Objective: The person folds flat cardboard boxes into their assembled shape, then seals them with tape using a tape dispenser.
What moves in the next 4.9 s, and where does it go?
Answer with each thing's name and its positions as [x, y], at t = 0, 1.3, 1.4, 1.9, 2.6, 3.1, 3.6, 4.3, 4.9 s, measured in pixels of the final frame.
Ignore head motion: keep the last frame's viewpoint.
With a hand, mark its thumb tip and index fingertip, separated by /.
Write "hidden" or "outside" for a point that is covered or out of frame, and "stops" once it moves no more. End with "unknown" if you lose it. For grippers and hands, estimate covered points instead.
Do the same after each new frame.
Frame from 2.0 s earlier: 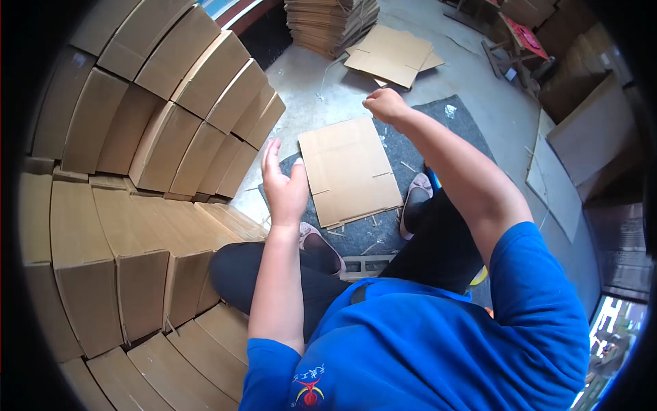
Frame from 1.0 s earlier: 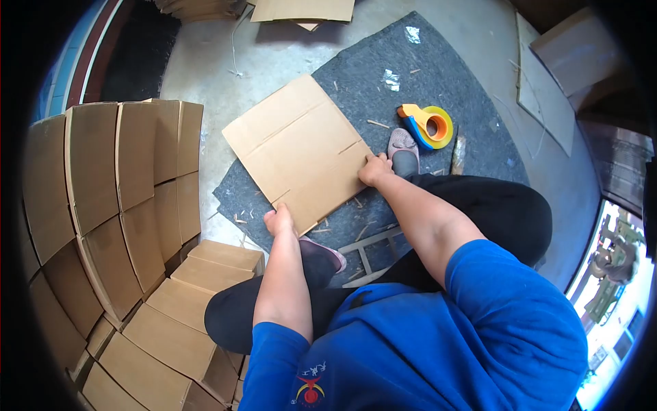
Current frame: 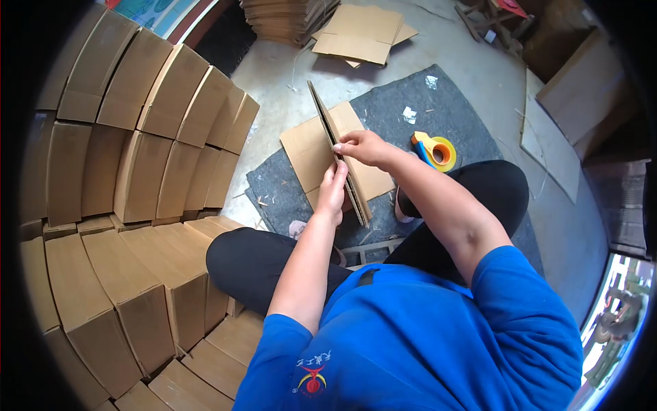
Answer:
brown cardboard box: [338, 152] [334, 156] [332, 152] [343, 146] [338, 151] [332, 148] [336, 153] [351, 156] [349, 139]
left hand: [340, 162]/[344, 161] [357, 185]/[351, 175] [354, 177]/[348, 172] [331, 113]/[319, 88] [312, 147]/[284, 133] [341, 159]/[321, 142] [328, 122]/[319, 129] [338, 151]/[328, 136] [349, 167]/[339, 160]
right hand: [333, 148]/[340, 142] [364, 181]/[371, 166] [363, 180]/[371, 165] [367, 179]/[371, 155] [367, 178]/[372, 155] [355, 209]/[348, 168] [357, 208]/[350, 168] [360, 216]/[351, 170] [519, 286]/[532, 273]

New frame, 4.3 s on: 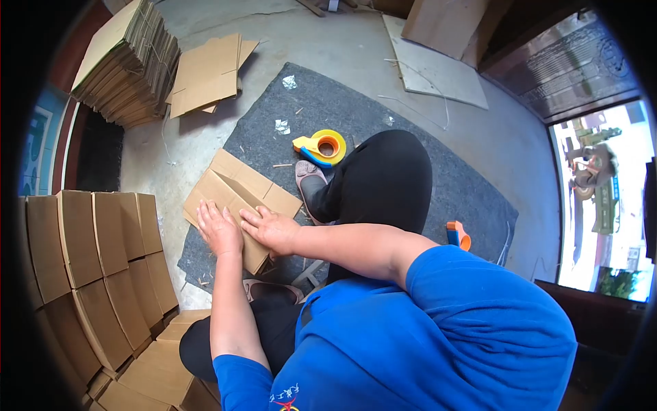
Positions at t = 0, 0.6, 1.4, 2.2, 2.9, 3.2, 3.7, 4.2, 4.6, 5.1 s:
brown cardboard box: [232, 214] [219, 197] [233, 193] [222, 199] [222, 201] [211, 197] [183, 206] stops
blue and orange tape dispenser: [321, 148] [321, 148] [321, 148] [321, 148] [318, 143] [299, 139] [259, 141] [233, 166] [222, 177] [224, 163]
left hand: [226, 209]/[211, 200] [243, 218]/[232, 215] [245, 212]/[231, 216] [242, 227]/[224, 209] [235, 226]/[221, 207] [234, 227]/[222, 206] [179, 163]/[211, 156] [179, 190]/[192, 181] [176, 206]/[185, 203] [180, 215]/[186, 219]
right hand: [277, 255]/[245, 221] [381, 345]/[391, 328] [521, 157]/[504, 101] [426, 88]/[406, 69] [318, 159]/[325, 152] [305, 145]/[309, 146] [257, 136]/[269, 136] [224, 164]/[241, 156] [211, 177]/[232, 163] [207, 161]/[230, 149]

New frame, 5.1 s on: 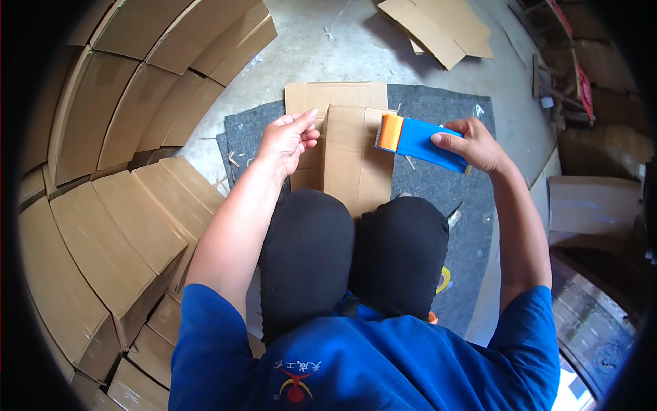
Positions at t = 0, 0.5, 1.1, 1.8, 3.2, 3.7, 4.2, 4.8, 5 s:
brown cardboard box: [357, 156] [358, 158] [360, 159] [360, 156] [366, 287] [366, 287] [366, 287] [361, 206] [385, 289]
blue and orange tape dispenser: [423, 143] [423, 139] [447, 142] [432, 151] [479, 291] [417, 265] [418, 242] [416, 235] [416, 235]
left hand: [315, 111]/[313, 119] [313, 126]/[305, 110] [375, 108]/[364, 111] [365, 97]/[357, 102] [404, 290]/[445, 262] [366, 238]/[373, 233] [312, 207]/[312, 211] [307, 205]/[293, 198] [367, 248]/[366, 211]
right hand: [433, 137]/[446, 148] [433, 134]/[446, 148] [455, 140]/[462, 147] [415, 155]/[423, 161] [504, 304]/[508, 268] [436, 261]/[442, 256] [428, 240]/[437, 234] [423, 234]/[433, 226] [423, 234]/[432, 226]

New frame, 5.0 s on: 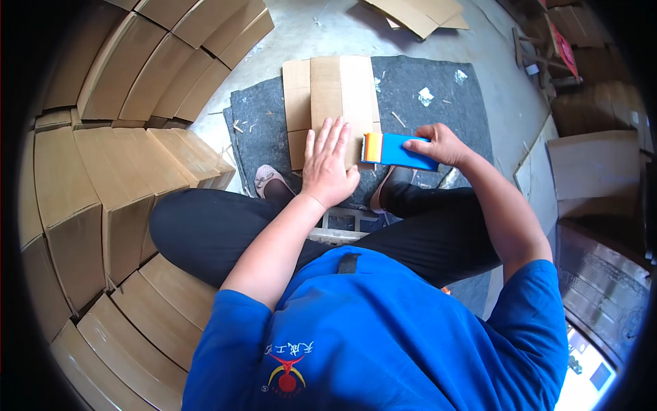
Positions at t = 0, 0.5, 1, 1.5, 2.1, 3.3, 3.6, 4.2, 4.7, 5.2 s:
brown cardboard box: [342, 108] [354, 104] [354, 104] [361, 97] [361, 107] [315, 105] [315, 105] [326, 108] [325, 107] [348, 101]
blue and orange tape dispenser: [400, 151] [435, 155] [411, 162] [393, 190] [443, 140] [379, 133] [368, 108] [332, 101] [338, 99] [426, 102]
left hand: [353, 165]/[347, 124] [373, 167]/[353, 127] [359, 172]/[352, 130] [355, 112]/[350, 89] [292, 99]/[282, 110] [338, 121]/[348, 118] [284, 104]/[286, 105] [286, 102]/[287, 105] [304, 99]/[285, 101] [291, 97]/[288, 97]
right hand: [405, 145]/[418, 149] [436, 151]/[448, 153] [387, 180]/[392, 149] [363, 207]/[362, 190] [420, 151]/[420, 138] [396, 136]/[401, 121] [381, 106]/[396, 102] [336, 96]/[360, 95] [333, 93]/[361, 91] [423, 93]/[435, 97]

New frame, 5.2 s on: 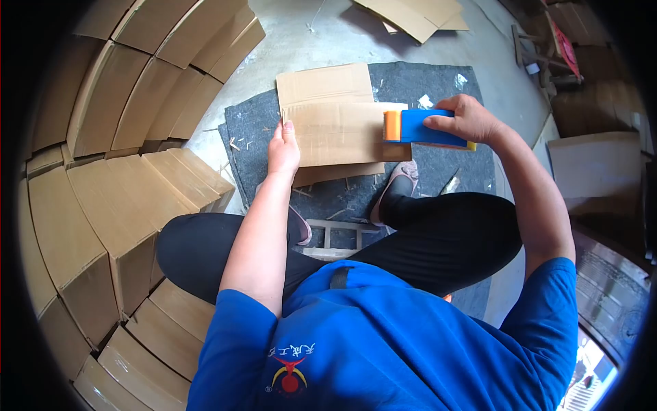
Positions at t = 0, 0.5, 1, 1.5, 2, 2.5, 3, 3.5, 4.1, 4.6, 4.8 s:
brown cardboard box: [346, 134] [359, 131] [371, 128] [379, 124] [394, 129] [416, 129] [409, 122] [387, 124] [361, 129] hidden hidden
blue and orange tape dispenser: [428, 128] [448, 135] [449, 136] [455, 140] [463, 142] [450, 155] [442, 156] stops
left hand: [287, 121]/[284, 118] [291, 125]/[281, 122] [419, 155]/[407, 105] [411, 152]/[407, 106] [406, 165]/[412, 121] [400, 165]/[411, 132] [398, 160]/[411, 128] [406, 164]/[409, 127] [304, 131]/[299, 133] unknown
right hand: [425, 120]/[437, 119] [452, 132]/[453, 127] [457, 135]/[458, 129] [461, 138]/[466, 136] [432, 161]/[434, 140] [442, 158]/[445, 147] [404, 100]/[397, 97] [408, 125]/[410, 107] [401, 127]/[400, 130] unknown

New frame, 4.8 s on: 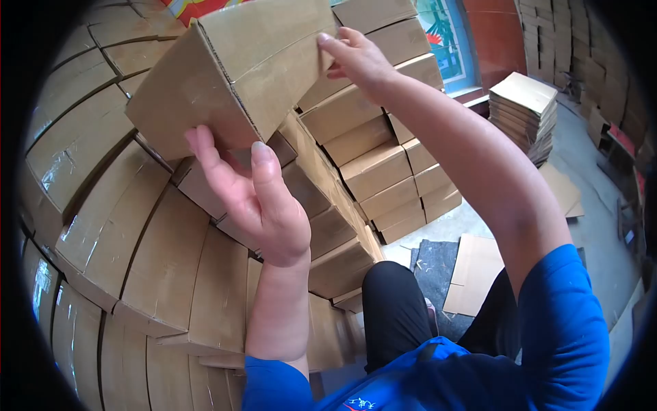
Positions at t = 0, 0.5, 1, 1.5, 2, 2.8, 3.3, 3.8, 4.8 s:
brown cardboard box: [236, 77] [185, 117] [191, 114] [195, 114] [281, 83] hidden hidden hidden hidden
brown cardboard box: [474, 273] [474, 273] [474, 273] [474, 273] [474, 273] [477, 283] [478, 279] [497, 268] [494, 268]
left hand: [256, 147]/[206, 123] [274, 185]/[248, 166] [296, 206]/[281, 186] [299, 206]/[287, 185] [399, 207]/[395, 191] [454, 291]/[443, 289] [463, 269]/[462, 274] [500, 272]/[495, 262] [488, 246]/[485, 248]
right hand: [318, 36]/[335, 33] [227, 86]/[245, 86] [226, 77]/[249, 74] [227, 86]/[250, 72] [487, 128]/[490, 130] [509, 298]/[513, 302] [503, 291]/[507, 301] [500, 247]/[500, 252] [518, 279]/[520, 280]

